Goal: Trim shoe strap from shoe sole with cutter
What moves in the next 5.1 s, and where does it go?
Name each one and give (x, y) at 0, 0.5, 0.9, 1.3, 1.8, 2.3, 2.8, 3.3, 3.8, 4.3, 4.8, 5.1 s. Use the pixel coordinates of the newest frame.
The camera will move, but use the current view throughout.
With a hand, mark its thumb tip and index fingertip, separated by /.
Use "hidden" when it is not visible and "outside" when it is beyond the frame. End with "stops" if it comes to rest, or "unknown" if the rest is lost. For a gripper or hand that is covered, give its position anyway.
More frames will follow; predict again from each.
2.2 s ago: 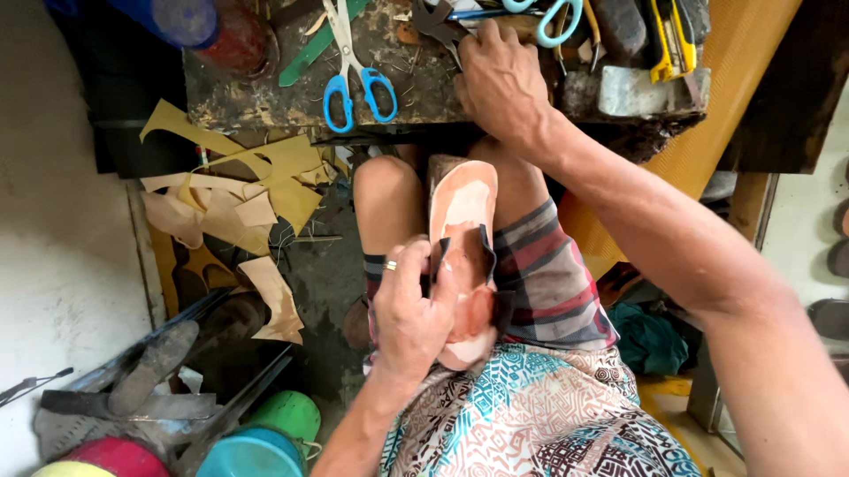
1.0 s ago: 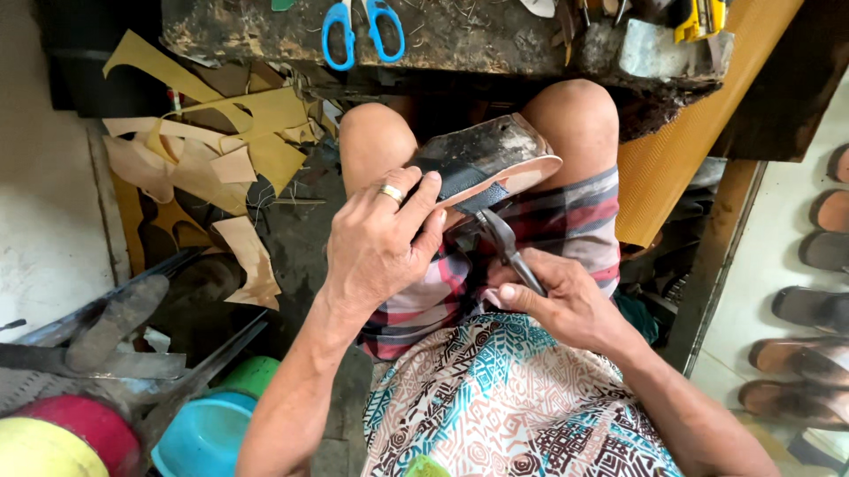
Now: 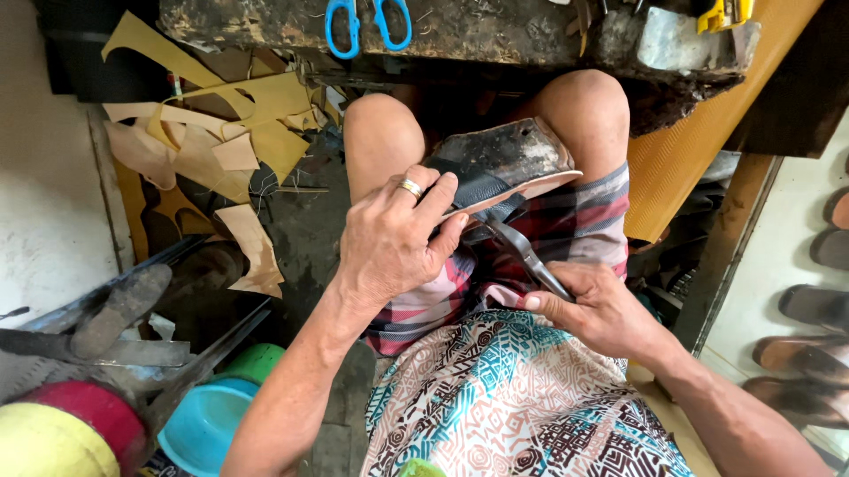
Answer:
black-strapped sandal on a shoe last: (475, 182) (476, 180) (472, 175) (477, 171) stops
dark metal cobbler's pliers: (527, 256) (515, 257) (499, 251) (526, 252) (547, 234) (545, 233) (528, 262) (577, 239) (569, 220) (561, 213) (639, 234) (527, 210)
left hand: (465, 212)/(452, 180) (464, 213)/(438, 202) (472, 195)/(432, 199) (468, 197)/(435, 192) (468, 196)/(431, 194) (467, 195)/(427, 197) (477, 197)/(448, 176) (475, 200)/(452, 169) (464, 197)/(449, 164) (504, 185)/(467, 157) (506, 177)/(467, 150) (473, 194)/(464, 156)
right hand: (524, 302)/(554, 318) (503, 298)/(522, 321) (483, 278)/(496, 302) (518, 293)/(522, 316) (537, 262)/(549, 285) (535, 265)/(564, 286) (518, 297)/(545, 312) (576, 266)/(587, 259) (575, 239)/(609, 255) (561, 238)/(602, 252) (598, 275)/(584, 261) (510, 232)/(537, 254)

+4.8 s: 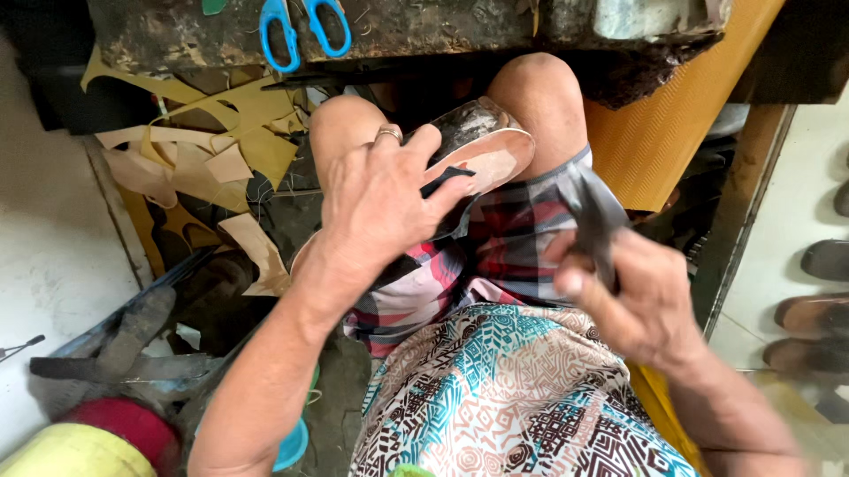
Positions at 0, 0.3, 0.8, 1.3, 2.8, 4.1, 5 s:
black-strapped sandal on a shoe last: (435, 175) (434, 174) (431, 175) (429, 180) (491, 162) (491, 159) (498, 158)
dark metal cobbler's pliers: (597, 236) (489, 213) (495, 214) (517, 206) (516, 253) (471, 246) (473, 250)
left hand: (465, 180)/(424, 156) (433, 202)/(419, 163) (459, 197)/(413, 162) (427, 247)/(401, 161) (417, 223)/(409, 176) (409, 191)/(414, 179) (419, 187)/(419, 179)
right hand: (561, 280)/(552, 262) (476, 237)/(509, 255) (473, 246)/(477, 247) (491, 236)/(499, 248) (503, 299)/(496, 296) (454, 277)/(465, 299) (455, 277)/(473, 291)

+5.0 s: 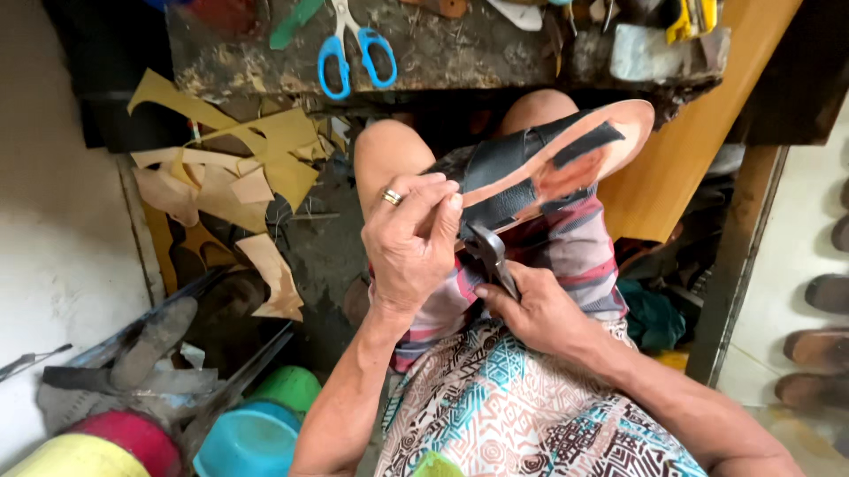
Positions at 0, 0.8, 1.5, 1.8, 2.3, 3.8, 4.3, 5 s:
black-strapped sandal on a shoe last: (528, 170) (526, 174) (518, 177) (520, 172) (525, 164) (509, 180) (512, 177) (516, 174)
dark metal cobbler's pliers: (495, 261) (515, 266) (548, 235) (542, 232) (524, 233) (525, 223) (530, 229) (463, 245)
left hand: (457, 194)/(456, 187) (471, 209)/(448, 190) (455, 210)/(439, 190) (456, 189)/(435, 180) (451, 181)/(430, 173) (459, 198)/(432, 188) (438, 184)/(429, 187) (404, 182)/(422, 184)
right hand: (478, 286)/(494, 300) (514, 299)/(538, 314) (540, 268)/(568, 285) (522, 258)/(556, 275) (515, 252)/(540, 266) (510, 257)/(532, 272) (507, 268)/(519, 280) (463, 280)/(480, 285)

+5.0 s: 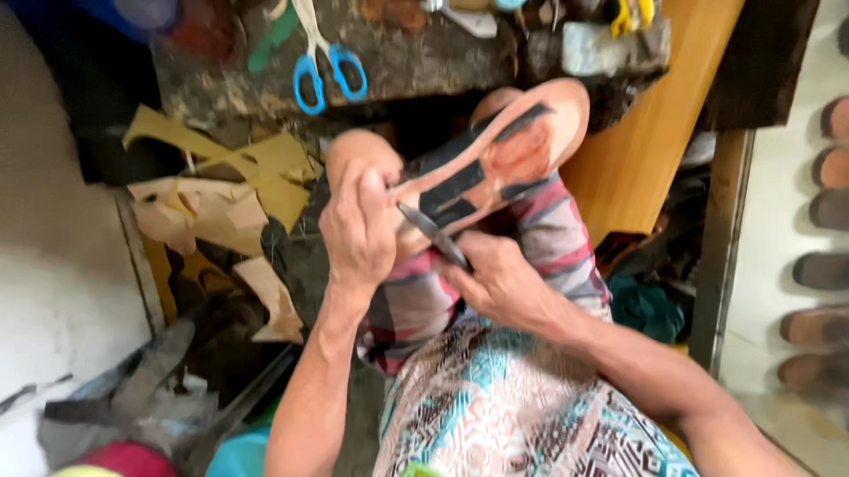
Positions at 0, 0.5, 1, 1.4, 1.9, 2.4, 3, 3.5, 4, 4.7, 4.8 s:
black-strapped sandal on a shoe last: (478, 163) (478, 170) (484, 167) (498, 162) (491, 165) (499, 170) (498, 151) (490, 189) (485, 191) (487, 182) (485, 181)
dark metal cobbler's pliers: (436, 237) (535, 208) (569, 209) (553, 206) (545, 204) (532, 216) (526, 209) (536, 244) (527, 253) (599, 217) (583, 211)
left hand: (371, 177)/(391, 180) (351, 189)/(393, 178) (410, 162)/(407, 167) (480, 180)/(457, 150) (479, 183)/(456, 148) (501, 164)/(490, 118) (498, 142)/(492, 105) (508, 186)/(507, 137) (529, 200)/(510, 141) (508, 188)/(501, 130) (507, 188)/(499, 131)
right hand: (438, 270)/(457, 275) (519, 251)/(527, 269) (550, 251)/(538, 250) (540, 258)/(528, 247) (539, 249)/(548, 261) (512, 240)/(514, 263) (503, 228)/(504, 248) (523, 269)/(528, 288) (516, 270)/(522, 288) (583, 247)/(586, 255) (579, 245)/(585, 248)

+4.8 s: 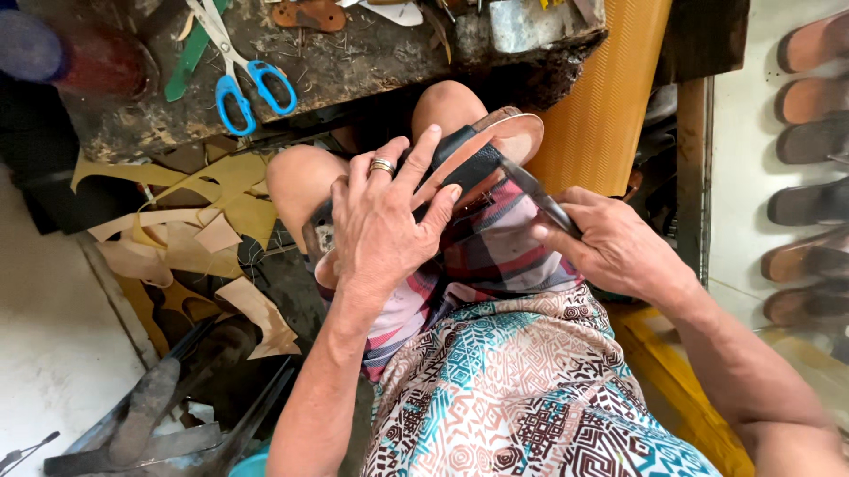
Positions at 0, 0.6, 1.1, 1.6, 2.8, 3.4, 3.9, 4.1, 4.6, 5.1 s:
black-strapped sandal on a shoe last: (431, 186) (424, 180) (430, 160) (441, 186) (438, 197) (436, 194) (441, 194) (433, 190) stops
dark metal cobbler's pliers: (541, 197) (522, 179) (519, 191) (539, 203) (537, 220) (578, 230) (534, 204) (593, 182) (499, 205) (497, 204)
left hand: (454, 190)/(437, 131) (448, 165)/(427, 131) (453, 159)/(427, 112) (471, 188)/(449, 141) (523, 179)/(502, 145) (517, 170)/(488, 147) (479, 118)/(475, 152) (458, 110)/(468, 144) (451, 100)/(483, 146) (445, 88)/(478, 126)
right hand: (541, 234)/(549, 234) (517, 198)/(545, 210) (530, 189)/(542, 191) (538, 216)/(559, 222) (528, 233)/(551, 241) (570, 258)/(593, 283) (518, 230)/(539, 241) (538, 219)/(542, 218) (490, 246)/(525, 255) (475, 235)/(503, 251)

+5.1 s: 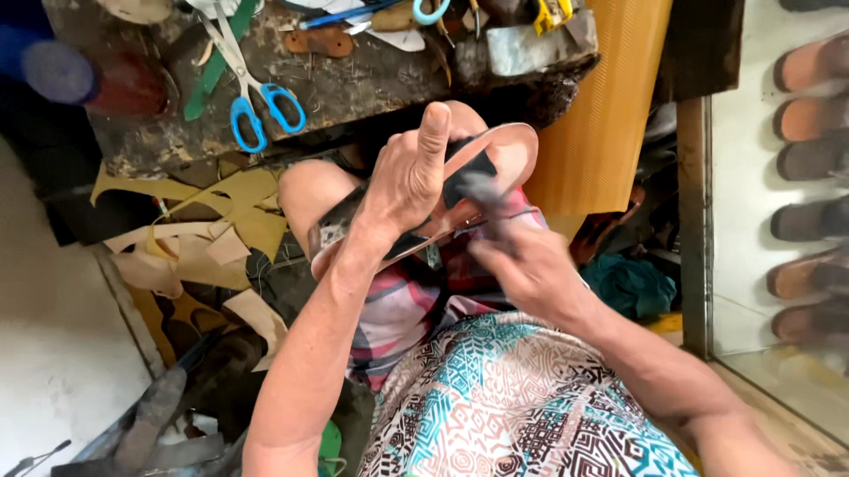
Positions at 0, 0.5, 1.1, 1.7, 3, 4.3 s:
black-strapped sandal on a shoe last: (424, 200) (426, 203) (342, 147) (369, 222) (358, 237) (369, 233)
dark metal cobbler's pliers: (491, 212) (553, 202) (534, 191) (502, 150) (381, 279) (393, 289)
left hand: (437, 102)/(472, 138) (495, 164)/(474, 149) (237, 138)/(230, 87) (296, 280)/(270, 251) (299, 257)/(305, 237) (303, 252)/(313, 244)
right hand: (470, 241)/(497, 257) (527, 240)/(529, 264) (510, 232)/(501, 256) (471, 192)/(478, 217) (382, 314)/(408, 316) (387, 317)/(414, 320)

